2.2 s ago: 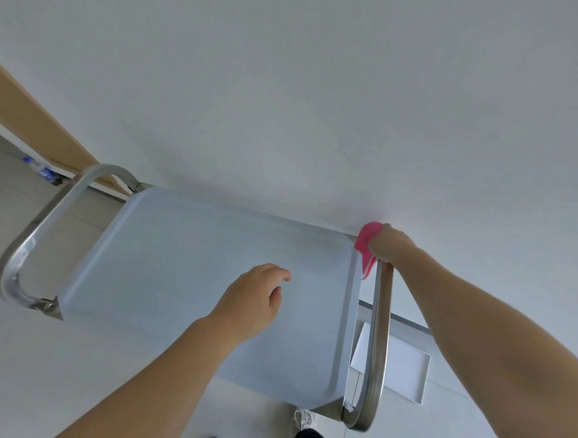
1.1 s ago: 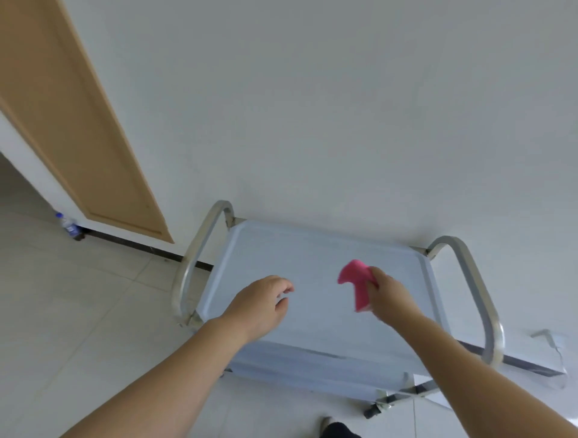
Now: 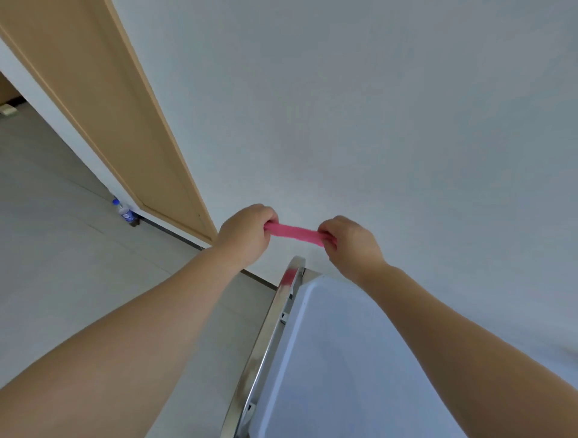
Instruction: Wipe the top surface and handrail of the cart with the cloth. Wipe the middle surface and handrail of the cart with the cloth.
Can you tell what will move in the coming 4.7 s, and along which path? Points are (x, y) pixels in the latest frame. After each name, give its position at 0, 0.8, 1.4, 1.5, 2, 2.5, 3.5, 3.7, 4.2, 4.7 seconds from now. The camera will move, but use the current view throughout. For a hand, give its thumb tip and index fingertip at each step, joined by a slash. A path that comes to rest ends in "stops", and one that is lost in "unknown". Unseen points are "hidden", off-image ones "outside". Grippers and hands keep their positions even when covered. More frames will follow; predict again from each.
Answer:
pink cloth with white trim: (298, 234) (305, 282) (293, 298) (287, 312) (263, 373) (243, 428) outside outside outside outside
left hand: (265, 225)/(275, 224) (312, 294)/(298, 272) (289, 295)/(280, 266) (283, 309)/(272, 279) (261, 368)/(248, 333) (242, 435)/(228, 393) outside outside outside outside
right hand: (329, 233)/(321, 233) (347, 285)/(339, 280) (338, 301)/(329, 297) (335, 304)/(325, 300) (323, 360)/(314, 351) outside outside outside outside outside

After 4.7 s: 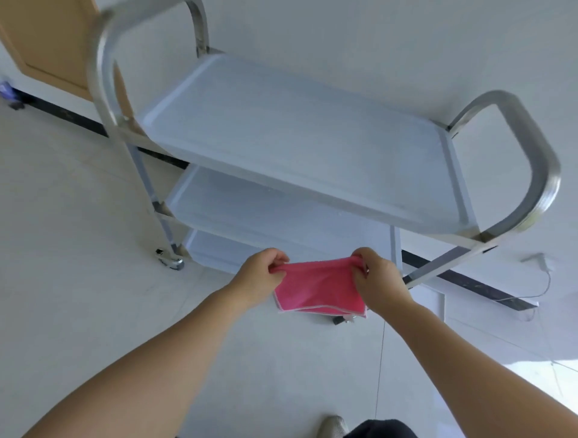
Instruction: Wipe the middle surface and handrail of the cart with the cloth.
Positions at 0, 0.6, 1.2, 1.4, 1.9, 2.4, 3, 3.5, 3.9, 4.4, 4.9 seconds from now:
pink cloth with white trim: (321, 287) (351, 267) (341, 260) (341, 260) (345, 263) (360, 243) (380, 208) (381, 201) (361, 237) (336, 251) (352, 201)
left hand: (281, 275)/(289, 265) (329, 252)/(334, 245) (304, 258)/(309, 254) (311, 252)/(308, 254) (322, 260)/(319, 259) (315, 257)/(319, 258) (300, 247)/(298, 247) (301, 259)/(303, 247) (300, 258)/(300, 249) (283, 243)/(285, 239) (276, 247)/(282, 235)
right hand: (361, 266)/(351, 257) (384, 269)/(383, 258) (338, 265)/(337, 250) (336, 264)/(332, 249) (346, 266)/(340, 247) (358, 242)/(354, 226) (374, 202)/(375, 192) (371, 201)/(375, 190) (357, 232)/(356, 218) (332, 245)/(325, 230) (346, 194)/(345, 185)

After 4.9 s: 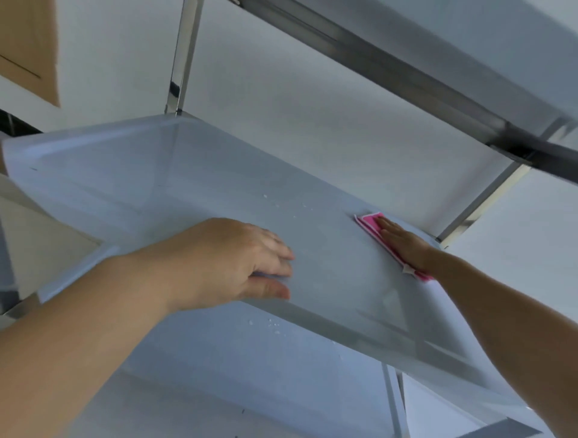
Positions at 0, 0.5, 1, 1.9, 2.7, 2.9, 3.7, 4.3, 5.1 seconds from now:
pink cloth with white trim: (390, 244) (385, 230) (361, 254) (337, 299) (324, 198) (323, 198) (257, 250) (243, 261) (265, 184)
left hand: (293, 292)/(298, 271) (249, 286)/(265, 260) (248, 289)/(267, 258) (216, 247)/(222, 248) (201, 262)/(221, 238) (202, 262)/(221, 235) (95, 227)/(119, 214) (62, 221)/(92, 206) (75, 211)/(92, 202)
right hand: (382, 231)/(376, 220) (374, 219)/(374, 210) (354, 241)/(346, 221) (325, 284)/(303, 251) (317, 185)/(314, 177) (314, 184)/(312, 177) (248, 237)/(231, 208) (235, 245)/(216, 214) (250, 172)/(248, 159)

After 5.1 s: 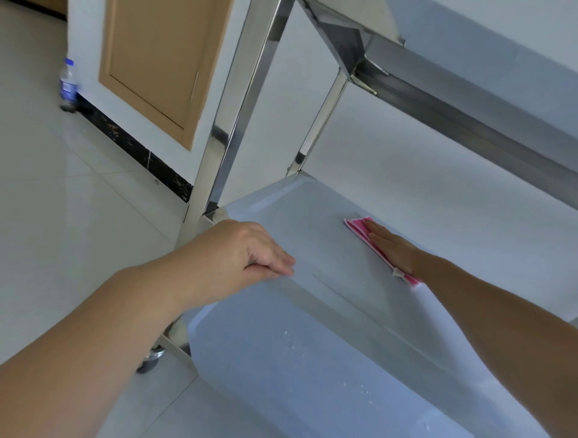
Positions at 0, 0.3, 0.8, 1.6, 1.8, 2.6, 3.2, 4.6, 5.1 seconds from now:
pink cloth with white trim: (379, 247) (373, 229) (348, 240) (327, 272) (329, 247) (318, 191) (287, 201) (239, 245) (250, 246)
left hand: (280, 272)/(295, 267) (263, 259)/(279, 250) (255, 257)/(274, 252) (240, 258)/(273, 236) (241, 255)/(273, 242) (243, 254)/(266, 253) (247, 243)/(274, 240) (168, 344)/(192, 345) (193, 393)/(197, 392)
right hand: (369, 235)/(363, 221) (364, 215)/(362, 206) (339, 226)/(334, 211) (311, 254)/(302, 228) (314, 231)/(306, 212) (308, 177)/(304, 175) (274, 181)/(261, 177) (223, 274)/(178, 242) (231, 278)/(196, 237)

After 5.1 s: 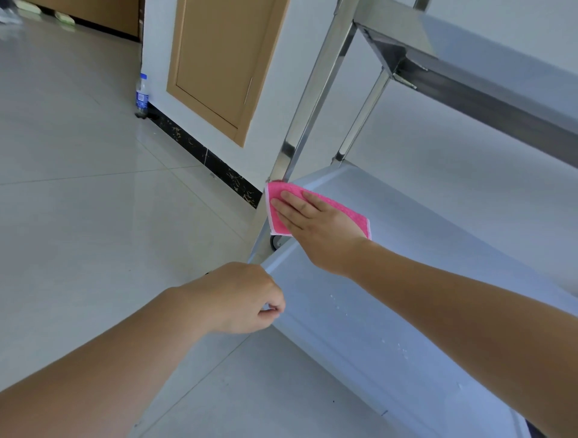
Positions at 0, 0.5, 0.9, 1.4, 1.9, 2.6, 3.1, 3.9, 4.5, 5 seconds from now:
pink cloth with white trim: (313, 212) (364, 247) (414, 282) (478, 329) (571, 394) outside outside outside outside (551, 288)
left hand: (280, 305)/(280, 309) (336, 347)/(328, 351) (383, 365)/(362, 365) (452, 414)/(429, 407) outside outside outside outside outside (435, 332)/(420, 327)
right hand: (299, 236)/(274, 204) (350, 271)/(326, 236) (398, 305)/(372, 272) (463, 353)/(431, 318) (556, 418)/(512, 376) outside outside outside outside (570, 312)/(533, 276)

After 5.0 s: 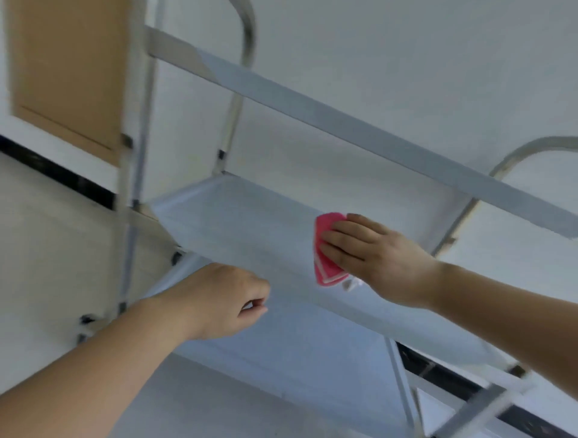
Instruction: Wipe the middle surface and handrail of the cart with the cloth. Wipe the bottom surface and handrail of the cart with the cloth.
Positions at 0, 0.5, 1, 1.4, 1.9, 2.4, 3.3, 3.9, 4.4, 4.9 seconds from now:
pink cloth with white trim: (332, 249) (118, 112) (123, 89) (117, 198) (92, 258) (128, 349) (360, 353) (361, 395) (363, 403) (372, 376)
left hand: (262, 306)/(248, 306) (69, 265)/(45, 269) (69, 266)/(43, 272) (52, 267)/(25, 275) (50, 219)/(57, 204) (149, 314)/(160, 309) (318, 342)/(321, 336) (305, 398)/(310, 377) (304, 393)/(308, 376) (306, 391)/(310, 378)
right hand: (340, 264)/(326, 243) (149, 145)/(117, 109) (150, 124)/(105, 73) (129, 211)/(94, 188) (116, 258)/(72, 249) (155, 359)/(141, 324) (396, 383)/(388, 376) (351, 388)/(343, 363) (352, 403)/(343, 377) (362, 368)/(356, 349)

